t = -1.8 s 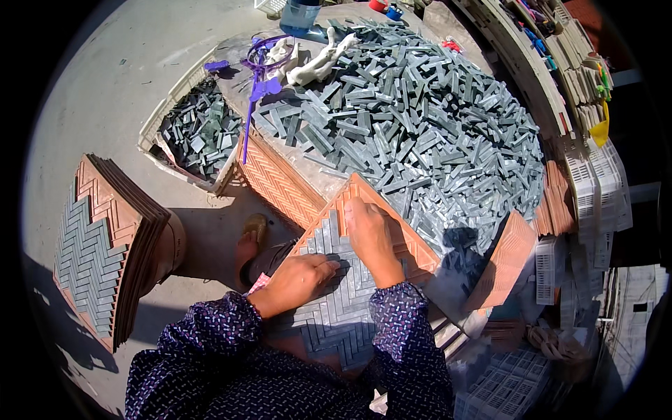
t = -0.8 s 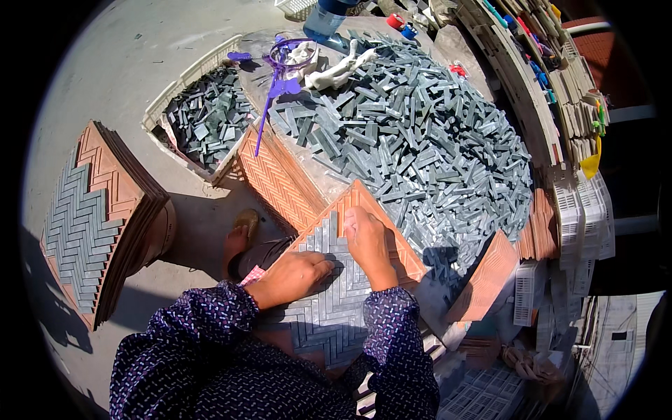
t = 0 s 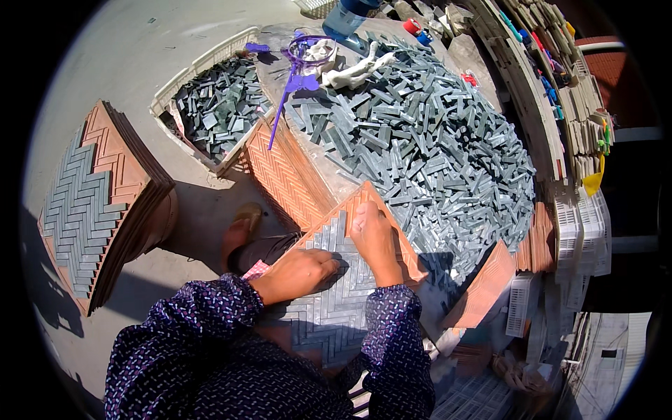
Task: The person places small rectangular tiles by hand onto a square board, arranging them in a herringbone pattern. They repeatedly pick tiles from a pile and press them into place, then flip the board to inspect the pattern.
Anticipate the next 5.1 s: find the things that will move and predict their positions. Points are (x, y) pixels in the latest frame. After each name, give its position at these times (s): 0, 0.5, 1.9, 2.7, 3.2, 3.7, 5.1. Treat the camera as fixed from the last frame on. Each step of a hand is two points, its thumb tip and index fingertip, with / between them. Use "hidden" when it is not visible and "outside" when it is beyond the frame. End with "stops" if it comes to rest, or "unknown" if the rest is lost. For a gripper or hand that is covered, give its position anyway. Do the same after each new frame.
right hand: (356, 221)/(361, 211) (360, 224)/(361, 218) (405, 336)/(410, 333) (388, 282)/(392, 271) (348, 206)/(358, 188) (353, 205)/(356, 200) (354, 220)/(357, 215)

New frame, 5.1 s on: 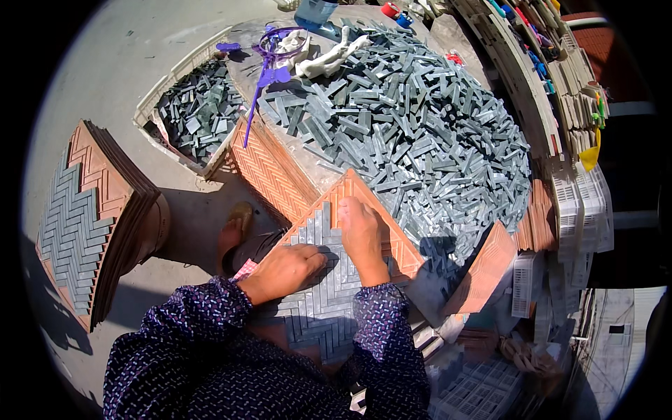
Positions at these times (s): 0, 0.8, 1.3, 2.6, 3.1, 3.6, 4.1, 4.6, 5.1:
small gray rectangular tile: hidden hidden hidden hidden hidden (319, 236) (327, 192) (325, 201) (326, 199)
left hand: (315, 270)/(318, 262) (316, 269)/(317, 263) (316, 270)/(315, 264) (317, 270)/(320, 262) (317, 270)/(320, 261) (321, 247)/(319, 244) (330, 182)/(331, 178) (316, 206)/(328, 191) (317, 206)/(326, 189)
right hand: (342, 210)/(345, 204) (344, 216)/(344, 207) (346, 222)/(346, 212) (350, 223)/(354, 216) (385, 240)/(386, 232) (383, 338)/(388, 335) (366, 340)/(368, 338) stops

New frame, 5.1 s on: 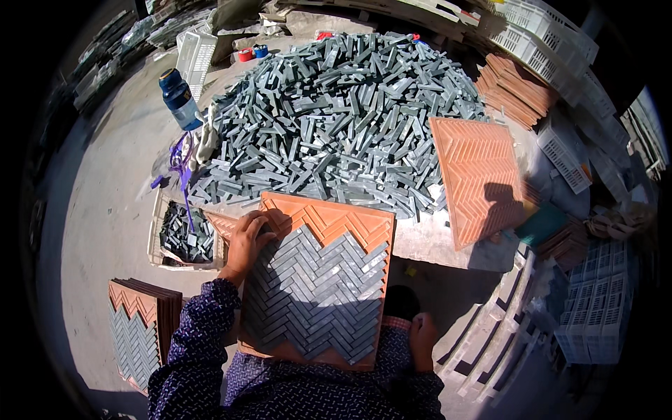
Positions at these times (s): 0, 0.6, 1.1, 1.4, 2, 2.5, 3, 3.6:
orange square board with gray herringbone tiles: (316, 280) (316, 280) (316, 280) (316, 280) (316, 280) (316, 280) (312, 285) (257, 295)
small gray rectangular tile: (266, 227) (266, 228) (266, 229) (267, 229) (267, 229) (267, 229) (265, 229) (245, 220)
left hand: (272, 236)/(267, 220) (270, 238)/(266, 218) (297, 272)/(277, 227) (291, 282)/(269, 241) (298, 285)/(280, 243) (322, 314)/(316, 271) (303, 384)/(308, 363) (208, 338)/(236, 317)
right hand: (416, 320)/(416, 318) (417, 318)/(416, 317) (417, 317)/(416, 316) (417, 317)/(416, 318) (416, 317)/(417, 316) (402, 314)/(402, 308) (386, 313)/(369, 317) (321, 335)/(293, 333)

